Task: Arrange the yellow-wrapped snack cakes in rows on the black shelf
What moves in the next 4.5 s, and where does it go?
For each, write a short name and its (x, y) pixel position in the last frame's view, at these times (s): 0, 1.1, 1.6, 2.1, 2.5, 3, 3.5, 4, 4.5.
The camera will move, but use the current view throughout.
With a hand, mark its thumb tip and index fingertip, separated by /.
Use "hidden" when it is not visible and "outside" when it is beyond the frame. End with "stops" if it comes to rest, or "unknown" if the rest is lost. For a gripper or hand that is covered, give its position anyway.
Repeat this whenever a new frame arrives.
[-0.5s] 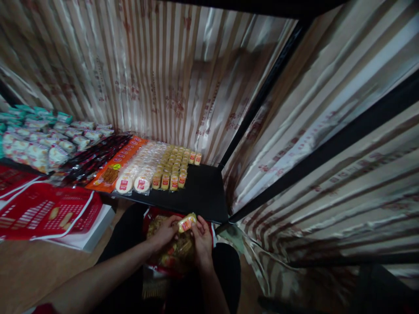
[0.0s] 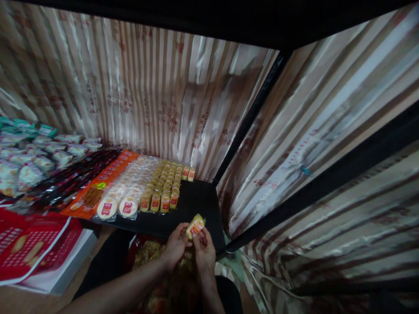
yellow-wrapped snack cake: (195, 228) (199, 175) stops
right hand: (195, 232)/(199, 224) (200, 178)/(202, 178) (199, 179)/(200, 179) (202, 194)/(201, 190) (188, 264)/(182, 254) (194, 259)/(190, 252) (195, 256)/(192, 253) (189, 267)/(185, 265) (187, 254)/(184, 247)

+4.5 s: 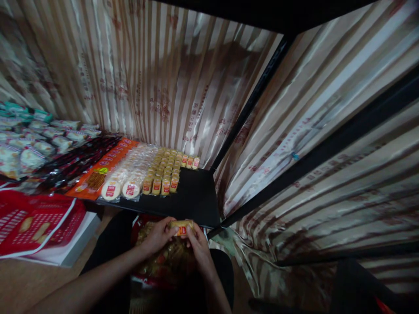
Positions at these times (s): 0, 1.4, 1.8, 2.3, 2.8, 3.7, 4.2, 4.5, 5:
yellow-wrapped snack cake: (181, 229) (194, 193) (206, 173) (203, 167) stops
left hand: (177, 229)/(177, 224) (194, 186)/(198, 183) (204, 173)/(205, 170) (202, 169)/(201, 166) (201, 171)/(201, 168) (173, 236)/(180, 235) (165, 245)/(172, 243) (165, 240)/(173, 238) (166, 221)/(172, 220)
right hand: (187, 227)/(184, 223) (199, 193)/(199, 191) (207, 173)/(207, 174) (206, 167)/(207, 167) unknown

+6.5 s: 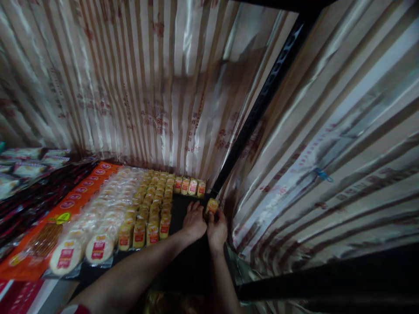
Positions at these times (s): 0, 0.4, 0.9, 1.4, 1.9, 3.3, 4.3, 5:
yellow-wrapped snack cake: (211, 208) (211, 198) (211, 193) (209, 189) stops
left hand: (202, 218)/(203, 208) (204, 203)/(208, 195) (199, 202)/(204, 194) (199, 201)/(205, 197) (200, 201)/(204, 196) outside outside (144, 303)/(148, 275)
right hand: (213, 213)/(215, 209) (212, 201)/(216, 197) (211, 197)/(213, 195) (209, 195)/(212, 191) (208, 197)/(206, 192) outside/(149, 311) unknown

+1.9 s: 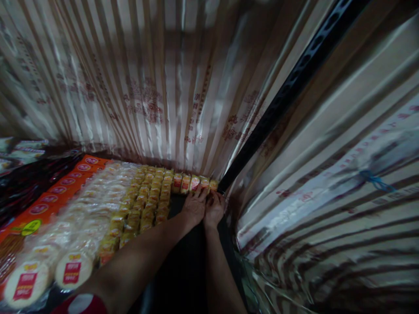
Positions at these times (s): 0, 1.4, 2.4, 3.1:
left hand: (203, 203)/(208, 196) outside outside outside
right hand: (212, 197)/(210, 191) outside unknown

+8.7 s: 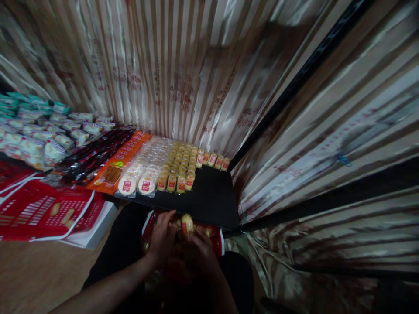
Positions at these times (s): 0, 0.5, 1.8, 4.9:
yellow-wrapped snack cake: (187, 226) (190, 218) (210, 165) (206, 162)
left hand: (173, 225)/(177, 213) (189, 212)/(184, 207) (209, 170)/(203, 166) unknown
right hand: (191, 234)/(187, 229) (199, 225)/(195, 215) (213, 163)/(215, 163) (173, 238)/(172, 228)

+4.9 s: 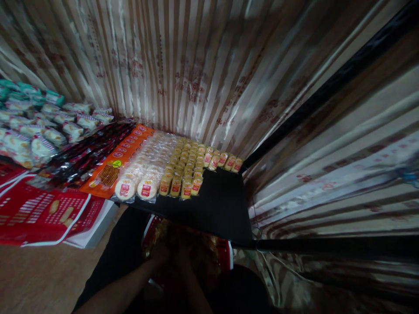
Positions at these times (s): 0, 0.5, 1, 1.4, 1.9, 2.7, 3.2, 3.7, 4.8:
yellow-wrapped snack cake: hidden hidden (177, 240) (184, 232) (222, 201) (224, 165) stops
right hand: (175, 246)/(174, 234) (181, 239)/(180, 235) (187, 248)/(184, 239) (192, 243)/(193, 231) (221, 207)/(222, 200) (226, 166)/(227, 168) (225, 167)/(226, 167) (224, 172)/(222, 166) (176, 251)/(171, 237)

